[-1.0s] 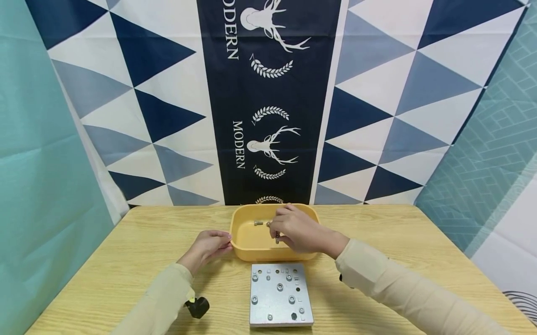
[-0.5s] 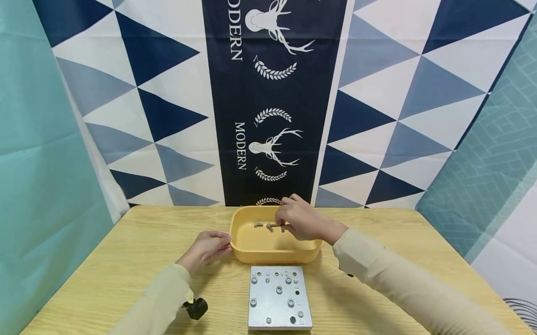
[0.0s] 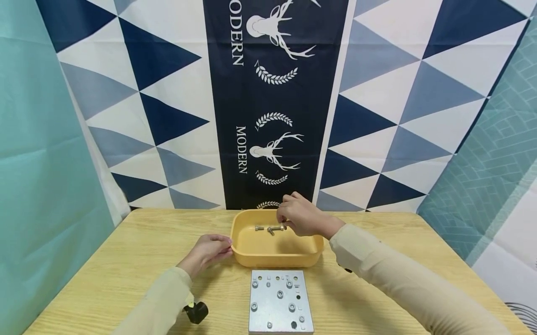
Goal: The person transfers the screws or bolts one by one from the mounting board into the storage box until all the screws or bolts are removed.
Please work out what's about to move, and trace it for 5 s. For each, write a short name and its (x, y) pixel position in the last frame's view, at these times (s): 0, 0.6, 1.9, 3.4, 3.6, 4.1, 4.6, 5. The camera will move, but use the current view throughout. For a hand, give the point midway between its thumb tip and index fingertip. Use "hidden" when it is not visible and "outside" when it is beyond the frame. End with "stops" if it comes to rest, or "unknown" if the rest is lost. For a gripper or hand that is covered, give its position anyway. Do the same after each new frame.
thick silver bolt: (282, 225) (293, 243) stops
small silver screw: (268, 285) (268, 285) (268, 285) hidden hidden (269, 283) (271, 272) (272, 259)
right hand: (292, 223) (293, 222) (281, 269) (274, 285) (274, 285) (274, 282) (277, 271) (279, 257)

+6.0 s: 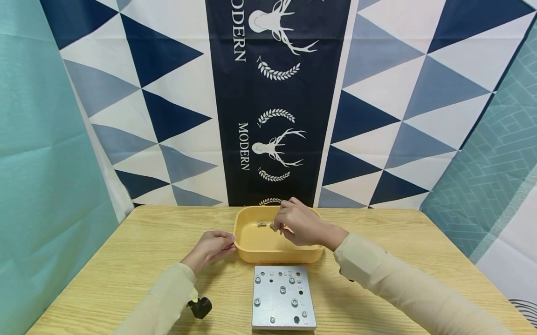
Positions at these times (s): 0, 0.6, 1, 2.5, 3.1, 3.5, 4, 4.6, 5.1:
small silver screw: (280, 232) (284, 225) (282, 221) (278, 237) stops
right hand: (287, 230) (291, 225) (289, 217) (295, 267) (291, 286) (290, 288) (289, 290) (287, 288) (287, 285)

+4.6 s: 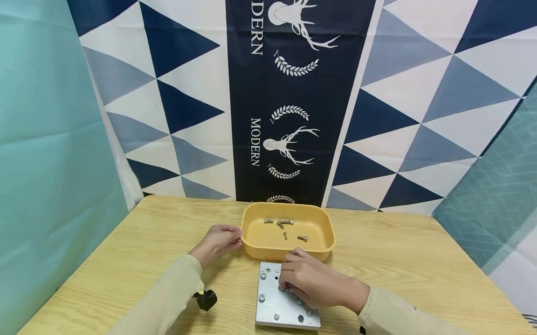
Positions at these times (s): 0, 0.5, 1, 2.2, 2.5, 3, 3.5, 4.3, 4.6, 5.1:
large silver bolt: (288, 288) (288, 287) (288, 282) (290, 249) (292, 244) (295, 235) (296, 227) (295, 218) (287, 226) (287, 226)
right hand: (293, 289) (294, 286) (295, 281) (297, 248) (299, 242) (302, 234) (302, 226) (301, 214) (298, 214) (297, 231)

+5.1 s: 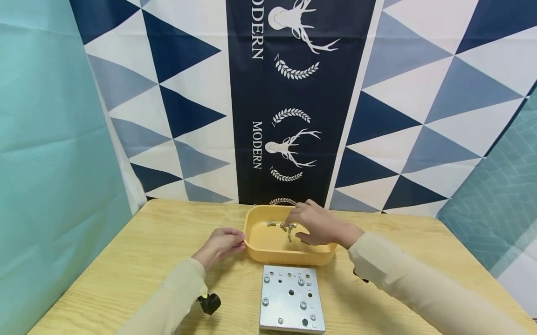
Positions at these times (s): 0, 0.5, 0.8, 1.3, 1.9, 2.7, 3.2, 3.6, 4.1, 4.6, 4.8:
medium silver screw: (313, 316) (313, 316) (313, 316) (313, 316) (313, 315) (313, 314) (313, 315) (314, 317) (314, 313) (314, 303) (313, 296)
right hand: (299, 233) (301, 258) (304, 272) (307, 289) (310, 308) (322, 317) (319, 318) (319, 317) (317, 316) (321, 302) (322, 293)

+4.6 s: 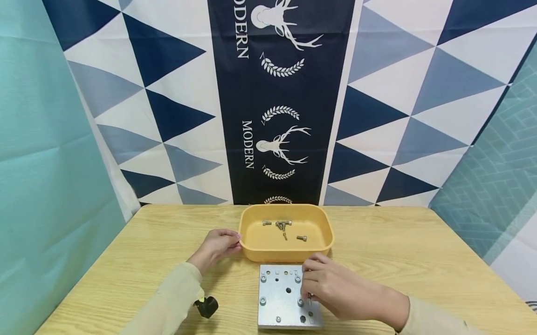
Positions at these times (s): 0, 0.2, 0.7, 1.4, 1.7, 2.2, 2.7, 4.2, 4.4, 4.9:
medium silver screw: (310, 299) (308, 292) (308, 277) (306, 255) (305, 247) (302, 234) (298, 227) (278, 235) stops
right hand: (316, 297) (316, 289) (315, 274) (314, 252) (313, 247) (309, 235) (305, 226) (296, 235) (297, 246) (301, 275)

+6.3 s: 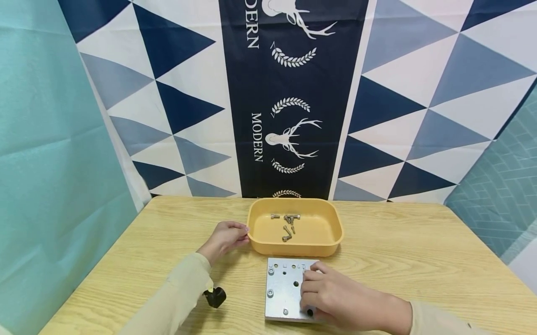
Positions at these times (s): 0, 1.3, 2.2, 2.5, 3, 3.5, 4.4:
black bolt: (310, 312) (309, 312) (309, 312) (309, 311) (310, 312) (309, 308) (309, 267)
right hand: (317, 314) (313, 315) (316, 313) (316, 312) (311, 313) (312, 307) (319, 263)

